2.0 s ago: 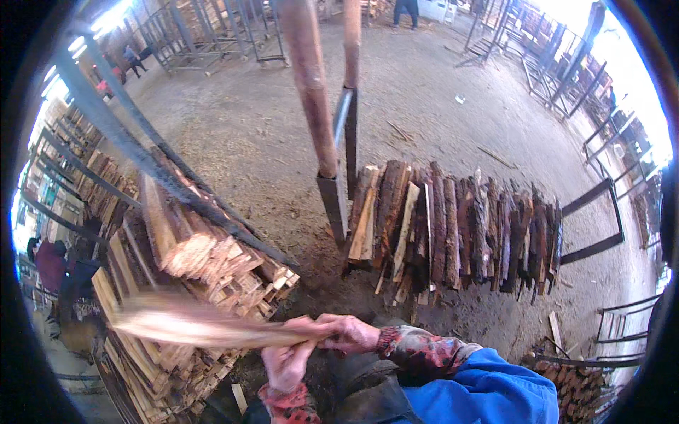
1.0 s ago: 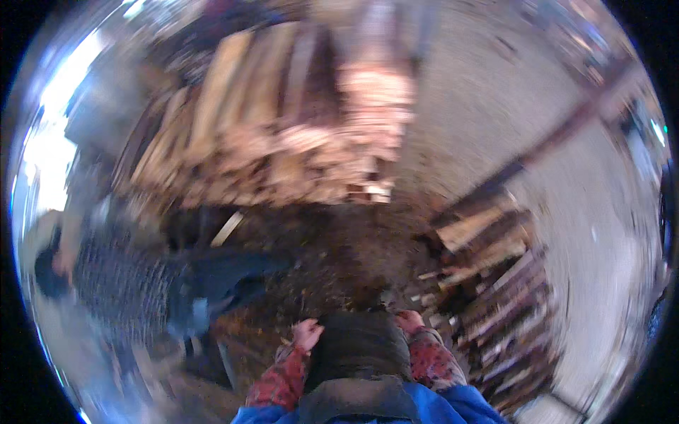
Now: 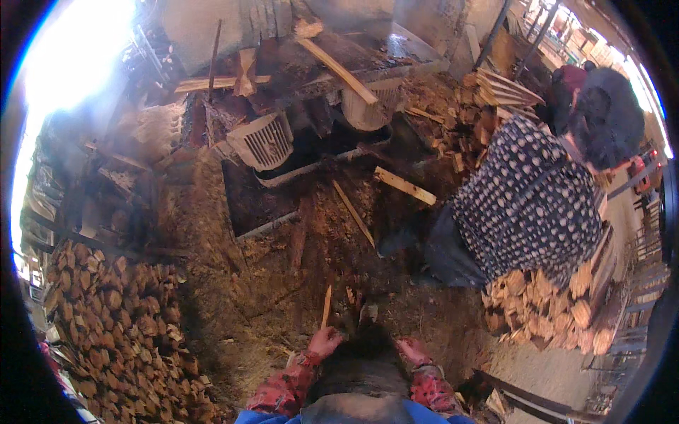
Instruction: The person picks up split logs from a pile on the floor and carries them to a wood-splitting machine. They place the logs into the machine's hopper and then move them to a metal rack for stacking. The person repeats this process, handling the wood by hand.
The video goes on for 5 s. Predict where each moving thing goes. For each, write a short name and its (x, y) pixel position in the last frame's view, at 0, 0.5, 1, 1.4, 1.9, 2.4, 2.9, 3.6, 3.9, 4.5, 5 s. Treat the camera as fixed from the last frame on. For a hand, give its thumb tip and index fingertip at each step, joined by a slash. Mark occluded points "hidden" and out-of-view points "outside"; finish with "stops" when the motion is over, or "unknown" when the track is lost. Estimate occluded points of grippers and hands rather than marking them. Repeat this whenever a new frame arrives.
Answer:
long pale plank: (337, 70) (337, 70) (303, 97) (224, 51) (233, 76) (246, 72) (232, 83) (226, 95) (221, 97) (221, 98) (216, 101)
thin dark bark-edged slab: (213, 72) (213, 72) (213, 72) (213, 72) (213, 72) (206, 82) (221, 86) (211, 88) (207, 88) (205, 90) (202, 90)
wavy tapered wood slab: (246, 72) (246, 72) (246, 72) (246, 72) (246, 72) (246, 72) (256, 72) (223, 65) stops
dark slab with a cut end: hidden hidden hidden hidden hidden hidden hidden (305, 43) (315, 60) (291, 75) (239, 66)
left hand: (340, 338)/(335, 333) (272, 347)/(275, 348) (199, 234)/(199, 234) (195, 111)/(194, 107) (209, 99)/(196, 96) (209, 109)/(204, 105) (209, 98)/(200, 103) (232, 103)/(210, 103) (227, 106)/(208, 106) (228, 104)/(207, 105) (218, 108)/(203, 107)
right hand: (397, 342)/(398, 343) (390, 181)/(397, 180) (348, 165)/(358, 165) (248, 133)/(265, 125) (245, 125)/(265, 107) (256, 105)/(266, 91) (253, 69)/(269, 64) (312, 62)/(328, 45) (324, 74)/(334, 57) (301, 111)/(317, 96) (257, 64)/(263, 58)

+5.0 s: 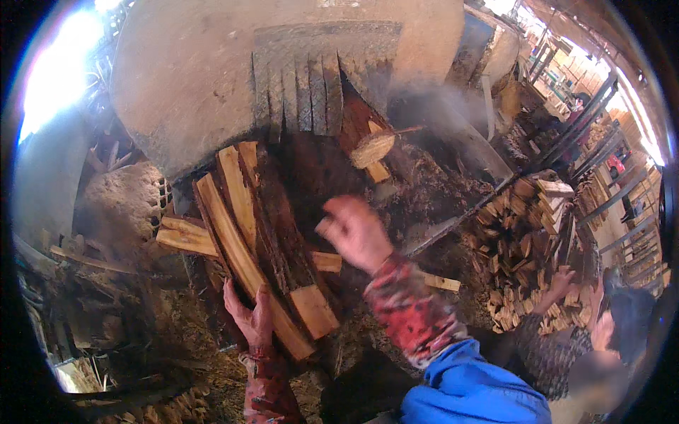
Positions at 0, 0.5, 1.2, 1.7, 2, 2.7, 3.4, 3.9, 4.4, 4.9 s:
bark-covered offcut slab: hidden (363, 139) (367, 129) (367, 158) (372, 164) (366, 230) (297, 188) (314, 223) stops
bundle of sawn log slabs: (366, 136) (384, 146) (401, 153) (402, 176) (404, 181) (394, 180) (391, 191) (394, 191) (398, 204) (420, 304)
left hand: (262, 290)/(230, 279) (286, 266)/(266, 247) (398, 152)/(347, 141) (387, 185)/(339, 169) (385, 176)/(344, 175) (362, 244)/(330, 221) (307, 214)/(272, 186) (385, 207)/(357, 208) (386, 211)/(367, 214) (396, 315)/(377, 308)
right hand: (326, 227)/(331, 207) (398, 138)/(391, 141) (401, 180)/(413, 167) (401, 214)/(419, 184) (405, 221)/(421, 190) (415, 212)/(413, 198) (408, 218)/(413, 196) (417, 211)/(415, 195) (422, 215)/(415, 205) (298, 238)/(284, 198)

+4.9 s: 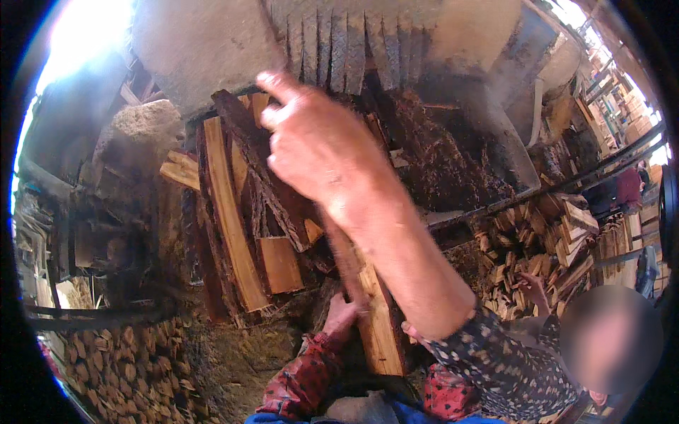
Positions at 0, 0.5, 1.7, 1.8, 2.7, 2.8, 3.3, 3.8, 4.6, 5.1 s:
bundle of sawn log slabs: (377, 291) (386, 244) (347, 393) outside outside outside outside (565, 419) stops
left hand: (372, 293)/(360, 279) (357, 262)/(369, 256) (291, 370)/(340, 356) (324, 401)/(371, 383) outside outside outside/(557, 414) (574, 419)/(582, 401) outside (565, 423)/(568, 419)
right hand: (271, 181)/(270, 139) (419, 101)/(416, 98) outside outside outside outside outside outside outside outside

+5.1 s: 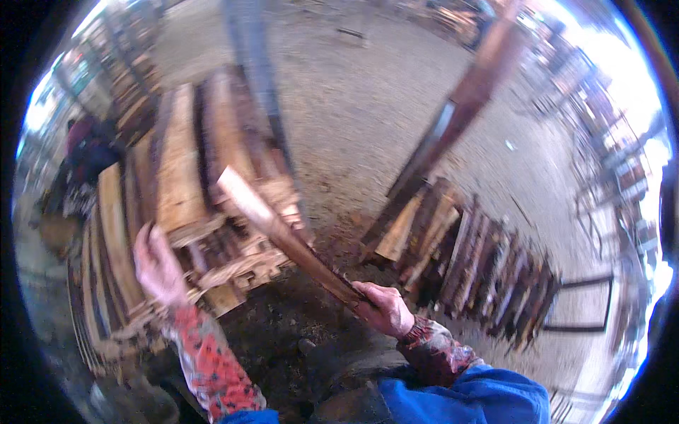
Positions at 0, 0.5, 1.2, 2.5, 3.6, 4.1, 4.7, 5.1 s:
flat plank with reddish bark edges: (292, 242) (422, 304) hidden hidden hidden hidden hidden hidden
left hand: (157, 232)/(153, 225) (214, 302)/(207, 293) (316, 338)/(313, 342) (284, 390)/(289, 388) outside outside (339, 398)/(342, 394) (340, 398)/(343, 402)
right hand: (361, 304)/(358, 286) (433, 318)/(433, 317) (381, 287)/(384, 288) (279, 318)/(281, 314) (244, 388)/(242, 382) outside (280, 410)/(275, 411) (281, 422)/outside

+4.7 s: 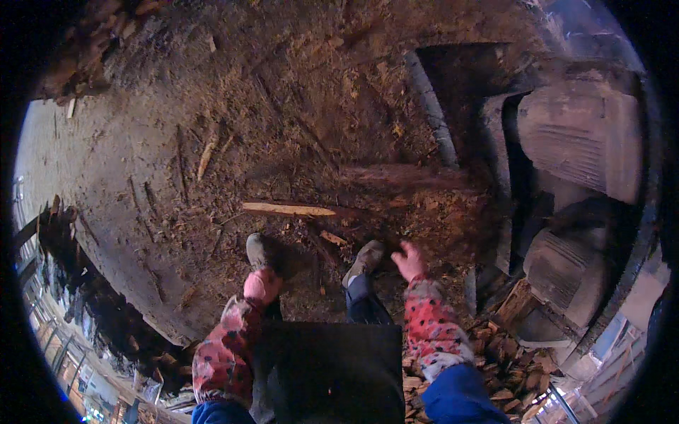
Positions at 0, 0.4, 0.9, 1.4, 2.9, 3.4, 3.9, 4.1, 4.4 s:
thin pointed wood strip: (292, 210) (292, 210) (302, 215) (289, 206) (225, 184) (225, 187) (247, 181) (275, 184) hidden
rough bark slab: (408, 177) (394, 175) (369, 144) (364, 154) (362, 194) (355, 190) (344, 202) (343, 172) (308, 185)
left hand: (279, 280)/(272, 281) (287, 215)/(284, 200) (282, 223)/(283, 214) (261, 227)/(262, 224) (219, 217)/(215, 218) (223, 215)/(224, 216) (244, 212)/(244, 211) (271, 208)/(272, 207) (283, 206)/(294, 210)
right hand: (393, 255)/(402, 245) (410, 187)/(413, 163) (389, 169)/(409, 147) (372, 179)/(391, 161) (376, 220)/(381, 192) (378, 220)/(385, 196) (370, 235)/(378, 216) (356, 220)/(367, 200) (302, 209)/(309, 194)

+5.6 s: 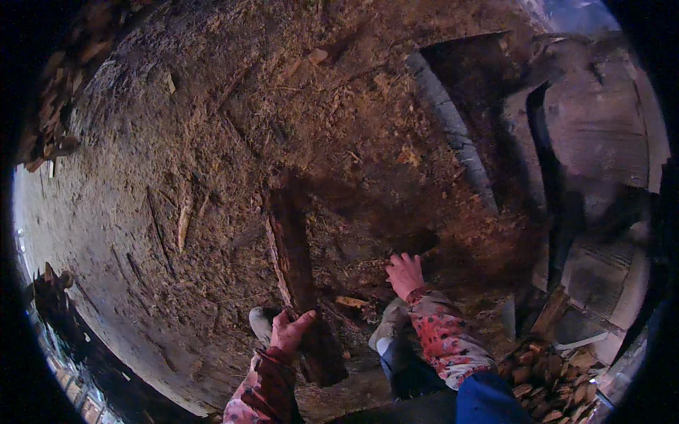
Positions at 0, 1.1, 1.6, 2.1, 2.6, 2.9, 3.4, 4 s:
rough bark slab: (299, 281) outside hidden hidden hidden hidden hidden hidden
left hand: (315, 312)/(310, 308) outside outside unknown
right hand: (391, 271)/(393, 267) (303, 382)/(320, 379) (338, 395)/(349, 381) (336, 404)/(343, 391) outside/(394, 421) outside (506, 415)/(501, 405) (548, 372)/(539, 365)

